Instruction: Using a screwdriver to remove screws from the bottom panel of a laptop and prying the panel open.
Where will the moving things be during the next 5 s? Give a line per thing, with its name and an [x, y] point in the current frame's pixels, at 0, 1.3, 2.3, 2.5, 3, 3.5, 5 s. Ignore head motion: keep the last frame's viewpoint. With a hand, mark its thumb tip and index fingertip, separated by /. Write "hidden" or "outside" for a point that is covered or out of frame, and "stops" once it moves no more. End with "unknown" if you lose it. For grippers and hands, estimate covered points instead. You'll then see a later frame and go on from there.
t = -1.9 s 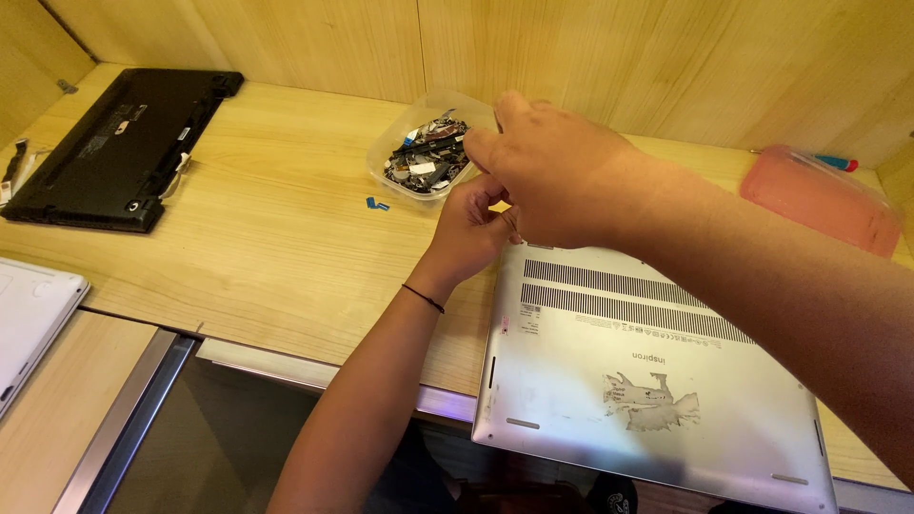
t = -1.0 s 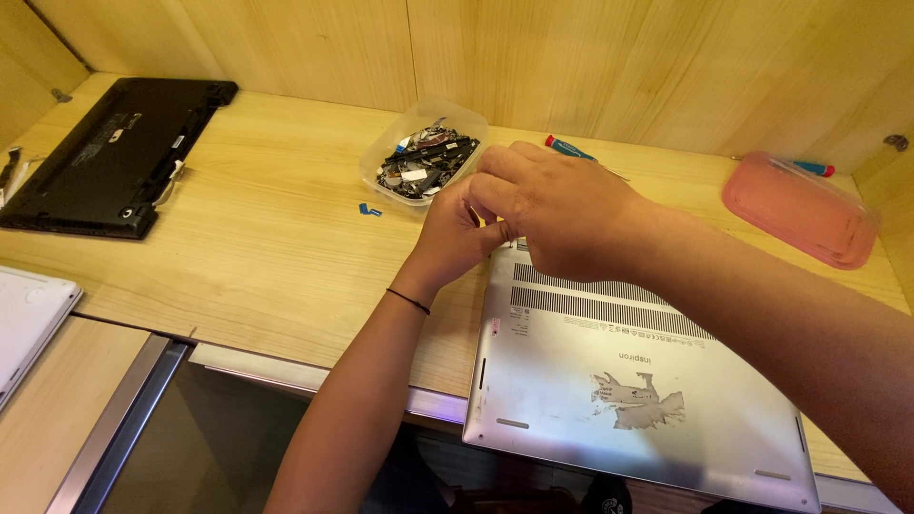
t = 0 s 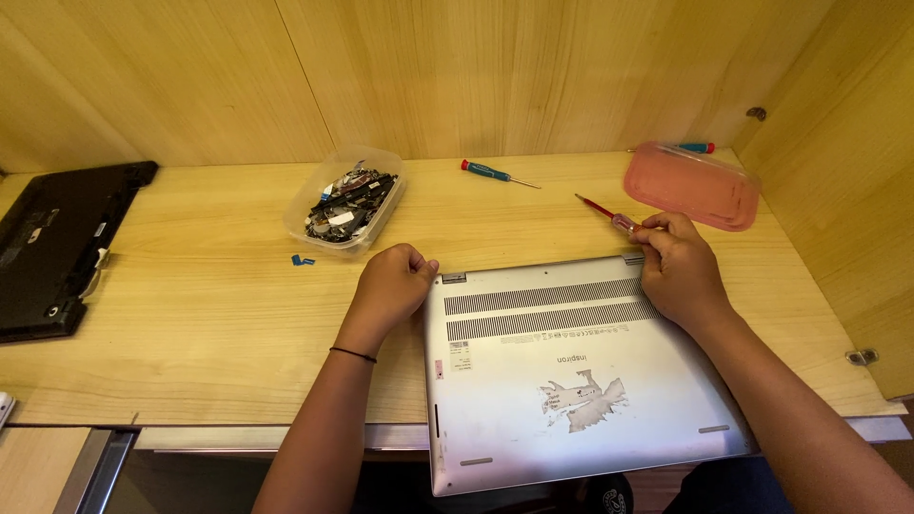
silver Inspiron laptop with loose bottom panel: [571, 360] [589, 353] [599, 355] [605, 359] stops
left hand: [433, 265]/[425, 275] [431, 250]/[428, 231] [432, 251]/[434, 235] [418, 258]/[418, 239] [493, 448]/[486, 361] [494, 473]/[477, 393] [457, 405]/[426, 353]
right hand: [649, 244]/[633, 239] [677, 259]/[656, 245] [685, 264]/[665, 253] [684, 265]/[665, 255] [682, 269]/[660, 251] [683, 267]/[660, 250] [691, 266]/[665, 251]

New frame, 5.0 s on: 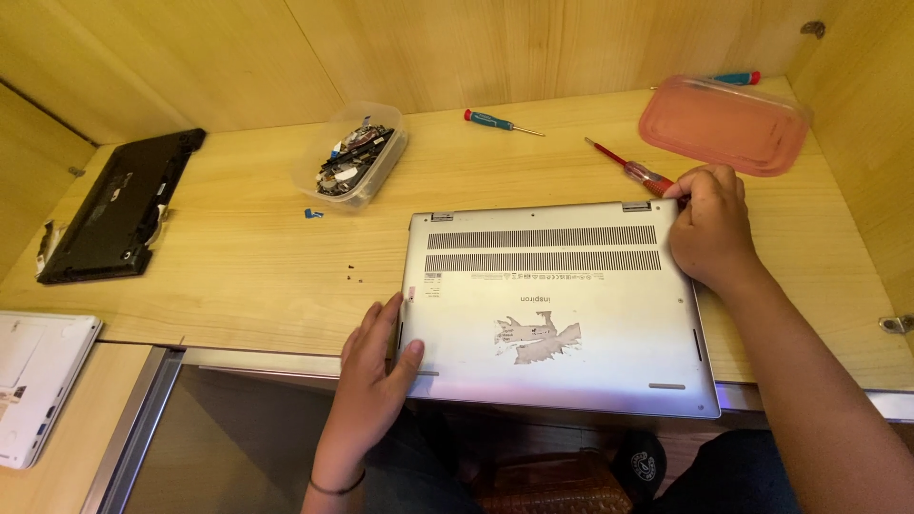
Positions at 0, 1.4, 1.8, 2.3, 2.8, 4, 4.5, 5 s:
silver Inspiron laptop with loose bottom panel: [548, 300] [527, 290] [522, 291] [524, 292] [520, 294] [535, 303] [537, 311] [538, 313]
left hand: [415, 340]/[397, 294] [354, 280]/[350, 248] [344, 282]/[339, 252] [354, 282]/[352, 238] [558, 480]/[590, 443] [592, 370]/[602, 368] [598, 374]/[610, 369] [600, 377]/[611, 374]
right hand: [701, 216]/[672, 199] [584, 396]/[608, 336] [588, 393]/[643, 343] [608, 394]/[641, 346] [603, 389]/[627, 348] [726, 425]/[745, 383] [679, 410]/[700, 351] [684, 412]/[675, 373]

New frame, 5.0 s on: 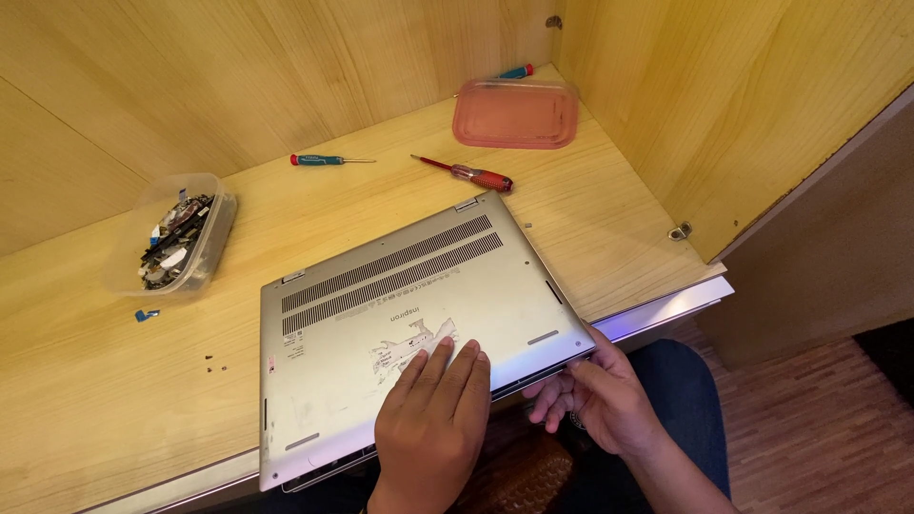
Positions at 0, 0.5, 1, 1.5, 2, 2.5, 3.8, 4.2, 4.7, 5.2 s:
silver Inspiron laptop with loose bottom panel: [411, 330] [412, 332] [407, 327] [402, 311] [383, 304] [384, 318] [381, 326] [379, 340] [387, 346] [389, 342]
left hand: [474, 368]/[484, 361] [478, 371]/[487, 364] [471, 363]/[483, 354] [490, 337]/[494, 334] [453, 308]/[462, 348] [465, 349]/[470, 347] [454, 366]/[462, 368] [458, 407]/[455, 409] [457, 435]/[460, 428] [461, 424]/[463, 422]
right hand: [565, 365]/[549, 334] [560, 363]/[549, 338] [558, 360]/[543, 342] [559, 335]/[540, 337] [549, 324]/[539, 332] [545, 347]/[531, 321] [557, 374]/[539, 338] [561, 405]/[543, 348] [532, 291]/[517, 258] [520, 231]/[504, 227]

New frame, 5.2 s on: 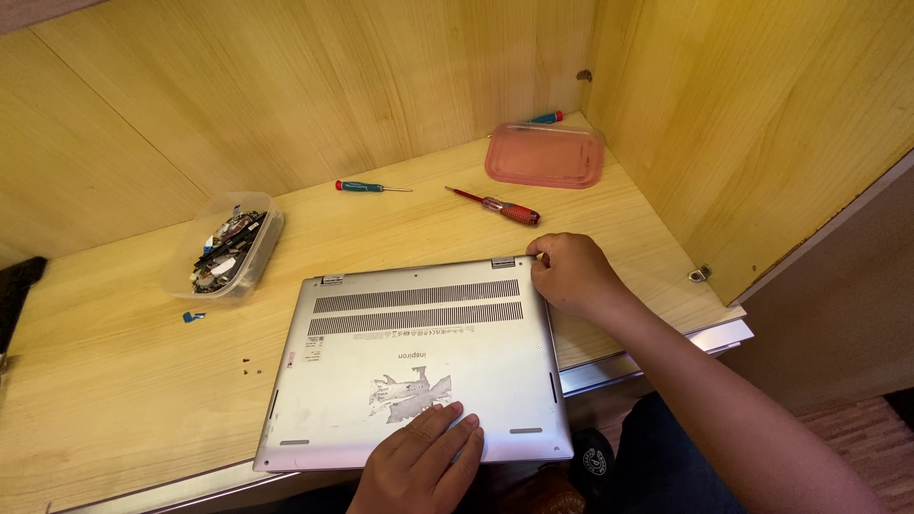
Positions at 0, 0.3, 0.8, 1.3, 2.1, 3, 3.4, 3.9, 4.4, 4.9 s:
silver Inspiron laptop with loose bottom panel: [414, 357] [418, 357] [417, 355] [419, 355] [409, 340] [416, 337] [429, 331] stops
left hand: [478, 438]/[480, 437] [477, 441]/[481, 437] [477, 440]/[478, 438] [466, 440]/[473, 429] [444, 415]/[451, 401] [461, 408]/[468, 389] [487, 390]/[496, 383] [492, 395]/[501, 389] [494, 398]/[498, 390] [494, 408]/[497, 402]
right hand: [543, 262]/[527, 258] [532, 253]/[534, 262] [514, 237]/[532, 260] [514, 253]/[532, 253] [554, 315]/[533, 239] [563, 341]/[544, 245] [552, 417]/[583, 328] [549, 413]/[576, 320] [546, 409]/[574, 326] [558, 405]/[576, 355]

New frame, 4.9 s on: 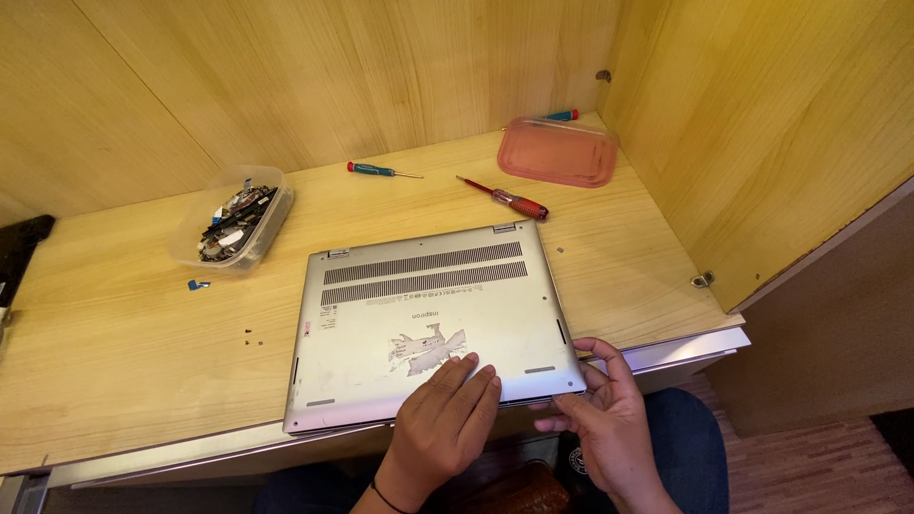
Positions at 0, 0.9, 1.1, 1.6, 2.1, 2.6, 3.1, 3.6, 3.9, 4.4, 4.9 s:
red screwdriver with partly clear handle: [501, 196] [501, 196] [501, 196] [500, 197] [573, 195] [587, 256] [565, 250] [565, 246] [563, 246] [536, 259] [532, 252]
left hand: [494, 389]/[498, 383] [532, 401]/[529, 380] [548, 388]/[546, 370] [513, 392]/[528, 385] [528, 404]/[538, 369] [555, 383]/[532, 320] [557, 384]/[532, 320] [557, 384]/[532, 320] [556, 385]/[531, 321] [555, 384]/[529, 321] [551, 391]/[524, 319]
right hand: [554, 394]/[575, 347] [559, 397]/[573, 349] [562, 395]/[574, 345] [521, 214]/[536, 203] [607, 205]/[597, 193] [627, 244]/[604, 236] [606, 231]/[577, 234] [601, 226]/[579, 229] [605, 224]/[577, 228] [527, 247]/[583, 241] [544, 253]/[560, 243]

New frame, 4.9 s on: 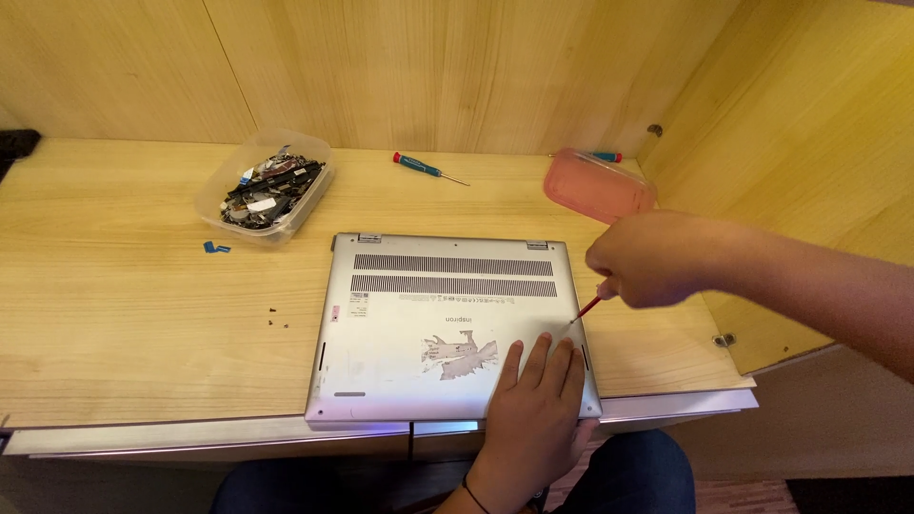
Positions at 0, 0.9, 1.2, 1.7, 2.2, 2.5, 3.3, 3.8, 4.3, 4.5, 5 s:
red screwdriver with partly clear handle: [607, 288] [610, 280] [615, 283] [604, 284] [622, 290] [614, 302] [633, 292] [638, 293] [641, 301] [642, 294] [634, 295]
left hand: [588, 424]/[578, 350] [600, 308]/[606, 302] [610, 313]/[615, 305] [607, 300]/[589, 285] [621, 308]/[608, 290] [606, 299]/[606, 290] [620, 298]/[616, 280] [623, 308]/[615, 293] [621, 308]/[621, 307] [623, 300]/[620, 291] [622, 308]/[621, 306]
right hand: [610, 290]/[626, 284] [610, 265]/[627, 274] [632, 276]/[637, 298] [599, 292]/[610, 272] [614, 293]/[620, 283] [651, 289]/[609, 287] [631, 286]/[624, 276] [634, 293]/[625, 291] [646, 297]/[632, 286] [640, 297]/[627, 282] [652, 292]/[627, 285]

